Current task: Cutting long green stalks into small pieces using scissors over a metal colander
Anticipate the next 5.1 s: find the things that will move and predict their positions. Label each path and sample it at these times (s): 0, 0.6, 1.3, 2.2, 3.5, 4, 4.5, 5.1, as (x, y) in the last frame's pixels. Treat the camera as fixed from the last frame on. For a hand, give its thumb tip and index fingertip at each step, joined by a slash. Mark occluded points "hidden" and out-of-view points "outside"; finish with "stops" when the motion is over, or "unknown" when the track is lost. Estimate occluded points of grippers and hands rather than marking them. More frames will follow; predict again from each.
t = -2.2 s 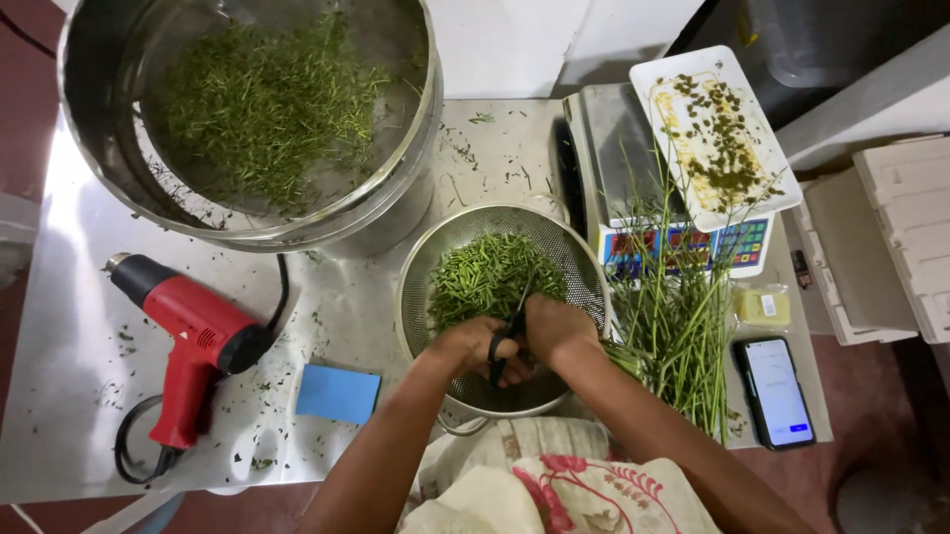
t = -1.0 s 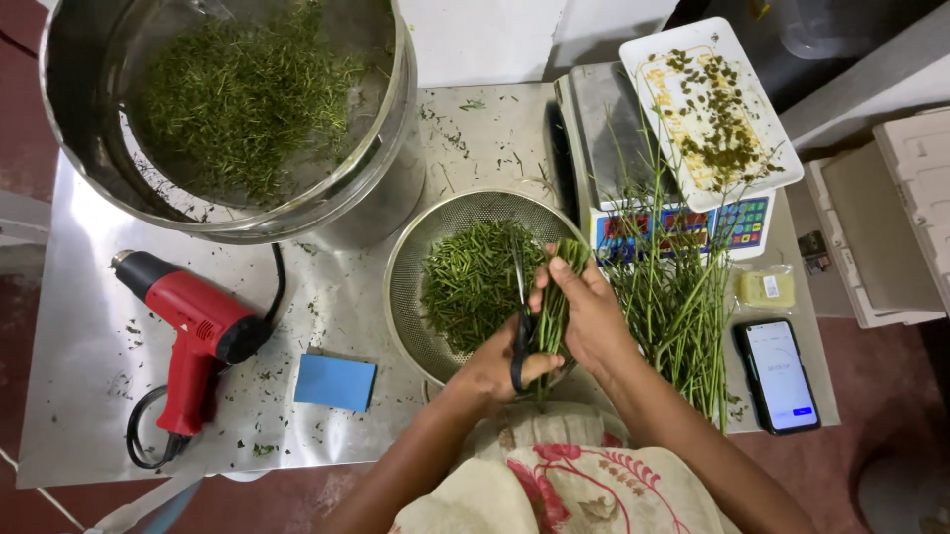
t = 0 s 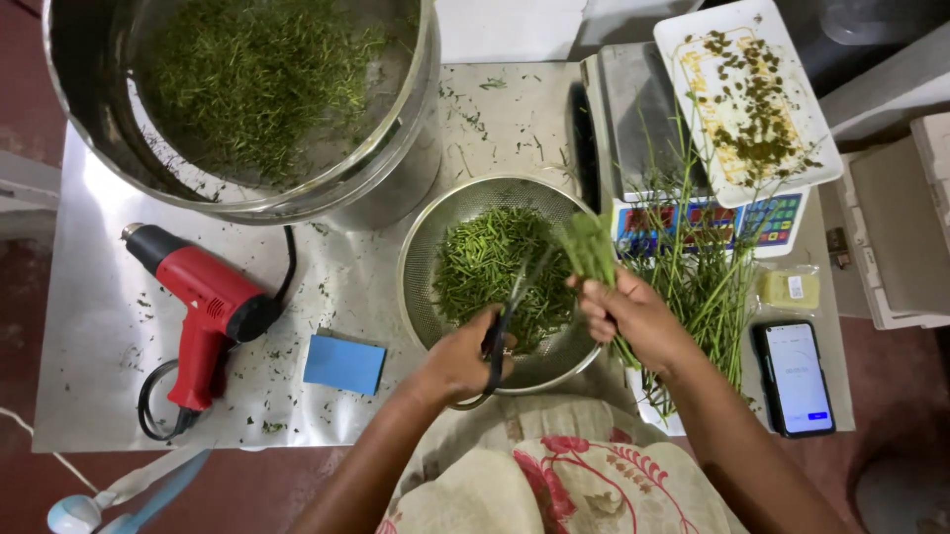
bunch of green stalks: (606, 289) (584, 306) (580, 297) (586, 302) (593, 312) (589, 314) (589, 307) (579, 306)
left hand: (517, 366)/(509, 311) (516, 361)/(517, 337) (507, 353)/(512, 312) (525, 343)/(526, 319) (530, 341)/(534, 328) (532, 345)/(532, 330) (529, 340)/(532, 331) (534, 341)/(541, 334)
right hand: (588, 284)/(582, 281) (567, 304)/(548, 305) (562, 287)/(542, 283) (564, 287)/(554, 301) (562, 300)/(550, 313) (558, 308)/(551, 325) (558, 299)/(560, 319) (552, 300)/(566, 313)

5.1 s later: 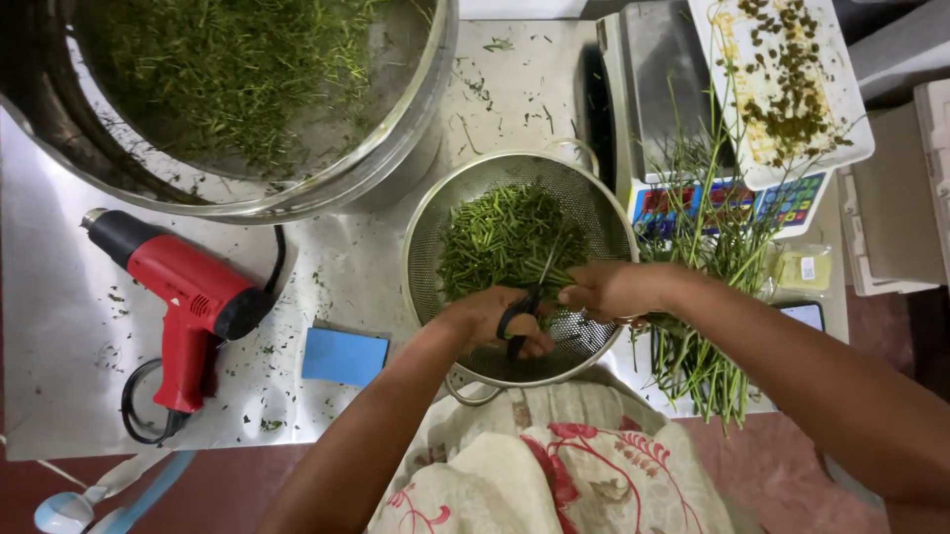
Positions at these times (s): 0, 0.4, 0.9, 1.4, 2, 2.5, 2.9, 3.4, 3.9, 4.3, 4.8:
black-handled scissors: (531, 300) (527, 296) (523, 299) (523, 300) (500, 288) (500, 274) (512, 302) (539, 310) (532, 322) (507, 319) (449, 287)
bunch of green stalks: (594, 294) (581, 281) (570, 275) (574, 282) (601, 298) (595, 317) (638, 297) (653, 287) (699, 283) (656, 272) (611, 317)
left hand: (547, 331)/(552, 321) (542, 322)/(547, 317) (535, 317)/(540, 319) (539, 322)/(545, 320) (535, 320)/(524, 304) (544, 307)/(519, 276) (553, 343)/(528, 305) (580, 362)/(560, 317) (556, 381)/(560, 328) (523, 371)/(528, 320) (483, 330)/(493, 290)
right hand: (566, 287)/(580, 301) (561, 286)/(574, 286) (572, 287)/(575, 279) (569, 290)/(567, 282) (574, 273)/(560, 277) (612, 274)/(584, 326) (690, 256)/(618, 251) (687, 258)/(656, 247) (755, 252)/(732, 243) (623, 279)/(619, 281) (606, 337)/(597, 331)

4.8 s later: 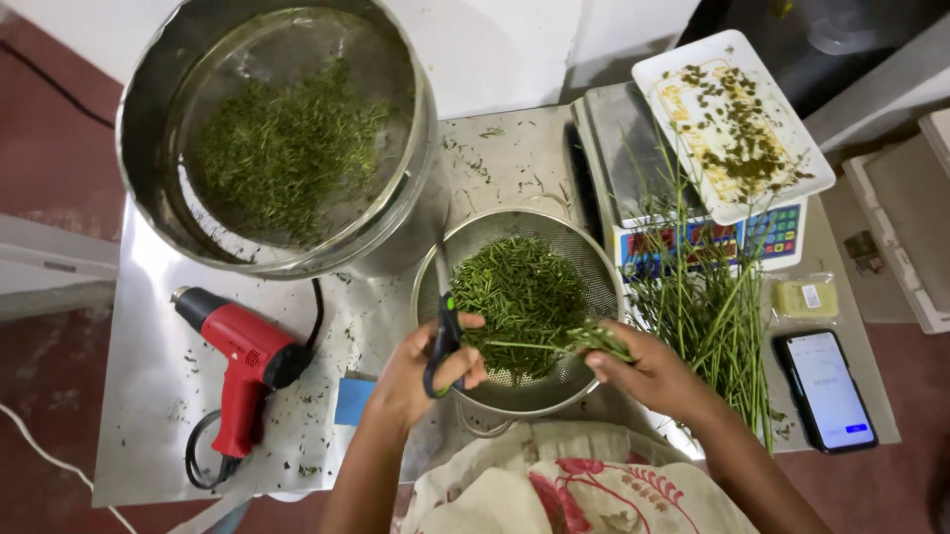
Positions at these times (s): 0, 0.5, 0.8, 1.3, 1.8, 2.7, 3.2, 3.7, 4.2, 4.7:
black-handled scissors: (447, 319) (484, 339) (521, 341) (521, 333) (529, 334) (531, 339) (528, 338) (535, 341) (541, 332) (535, 345)
bunch of green stalks: (597, 341) (672, 323) (654, 327) (636, 325) (629, 329) (600, 341) (606, 326) (614, 311) (584, 314) (576, 315)
left hand: (476, 354)/(485, 321) (506, 370)/(512, 328) (534, 379)/(544, 345) (531, 361)/(544, 346) (536, 366)/(549, 345) (542, 369)/(551, 349) (541, 358)/(553, 350) (550, 371)/(559, 347) (558, 363)/(571, 341) (549, 369)/(557, 363)
right hand: (594, 359)/(586, 355) (649, 330)/(654, 332) (636, 344)/(644, 332) (637, 341)/(637, 322) (631, 340)/(625, 323) (601, 356)/(592, 332) (614, 347)/(603, 317) (607, 324)/(602, 303) (582, 330)/(575, 303) (591, 332)/(581, 311)

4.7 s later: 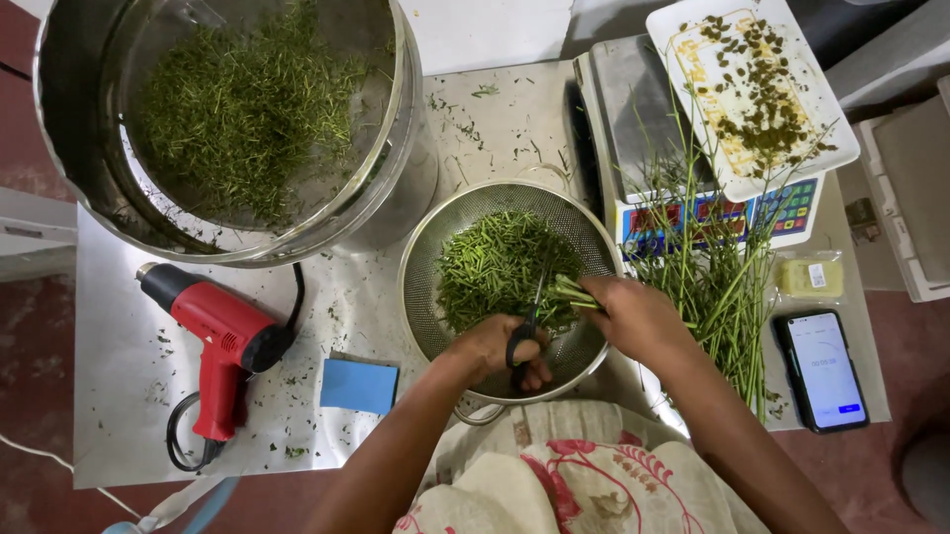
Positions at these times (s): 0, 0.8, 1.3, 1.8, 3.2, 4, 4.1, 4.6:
bunch of green stalks: (573, 297) (574, 290) (570, 283) (590, 267) (576, 265) (578, 260) (582, 260) (563, 273)
left hand: (543, 351)/(551, 344) (542, 356)/(555, 329) (539, 352)/(549, 341) (538, 348)/(546, 346) (548, 347)/(559, 331) (544, 343)/(554, 330) (550, 349)/(555, 333) (565, 362)/(565, 360)
right hand: (589, 315)/(578, 292) (570, 305)/(575, 298) (571, 300)/(567, 286) (589, 284)/(594, 279) (562, 283)/(562, 275) (567, 278)/(570, 267) (565, 269)/(574, 260) (561, 295)/(570, 280)

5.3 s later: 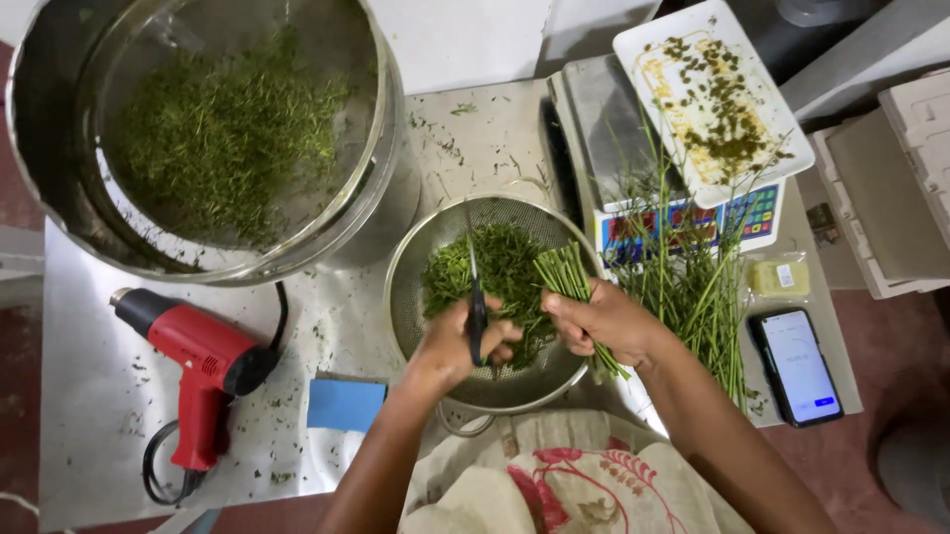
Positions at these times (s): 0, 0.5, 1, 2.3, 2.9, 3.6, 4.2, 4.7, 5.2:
black-handled scissors: (477, 300) (478, 315) (497, 282) (496, 323) (492, 323) (494, 319) stops
bunch of green stalks: (579, 309) (565, 366) (539, 360) (552, 297) (551, 302) stops
left hand: (509, 325)/(501, 309) (512, 343)/(501, 318) (548, 339)/(529, 296) (504, 355)/(510, 340) (503, 351)/(507, 345) (507, 340)/(507, 339) (504, 343)/(510, 339) (512, 348)/(520, 341) (511, 338)/(520, 332)
right hand: (543, 299)/(563, 326) (538, 357)/(555, 403) (513, 384)/(523, 390) (537, 304)/(536, 320) (522, 308)/(531, 320) (522, 304)/(536, 316) (521, 309)/(542, 319) (526, 316)/(544, 322) (525, 324)/(544, 325)

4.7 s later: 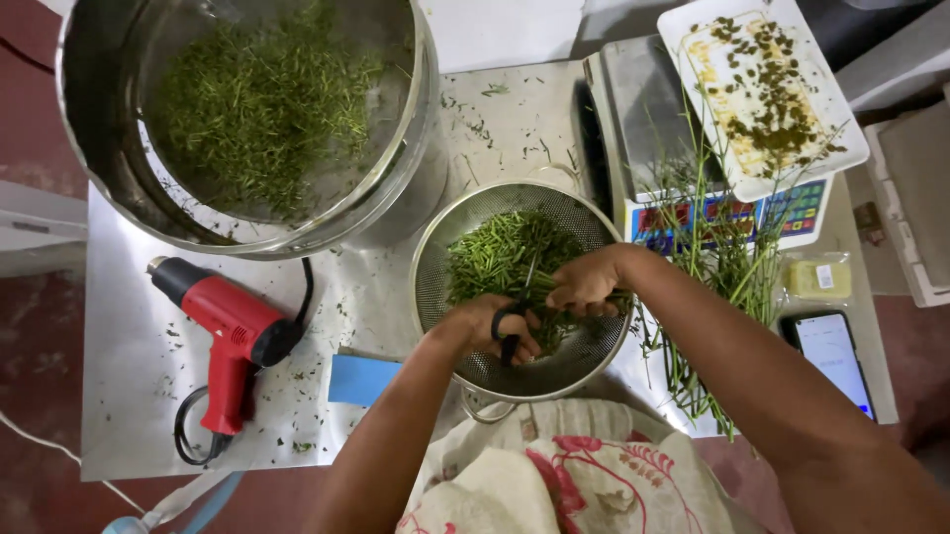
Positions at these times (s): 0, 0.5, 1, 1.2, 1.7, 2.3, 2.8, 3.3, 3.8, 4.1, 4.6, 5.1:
black-handled scissors: (521, 306) (521, 303) (516, 298) (508, 299) (515, 308) (503, 308) (505, 304) (505, 307) (507, 311) (503, 310) stops
bunch of green stalks: (574, 291) (575, 295) (566, 291) (580, 256) (562, 285) (539, 273) (536, 278) (532, 280) (534, 280) (533, 278) (533, 281) (538, 273)
left hand: (533, 337)/(540, 330) (532, 326)/(540, 321) (528, 324)/(539, 314) (522, 325)/(532, 309) (522, 351)/(525, 332) (518, 335)/(519, 330) (515, 330)/(521, 323) (517, 337)/(521, 326) (526, 339)/(526, 336) (519, 333)/(519, 334) (515, 337)/(520, 334) (526, 354)/(532, 329)
right hand: (548, 305)/(566, 312) (546, 314)/(566, 316) (548, 301)/(564, 307) (568, 270)/(569, 276) (544, 315)/(550, 306) (526, 301)/(544, 270) (536, 294)/(535, 278) (535, 301)/(535, 285) (542, 298)/(542, 291) (546, 293)/(544, 286) (546, 293)/(542, 290) (535, 293)/(542, 274)

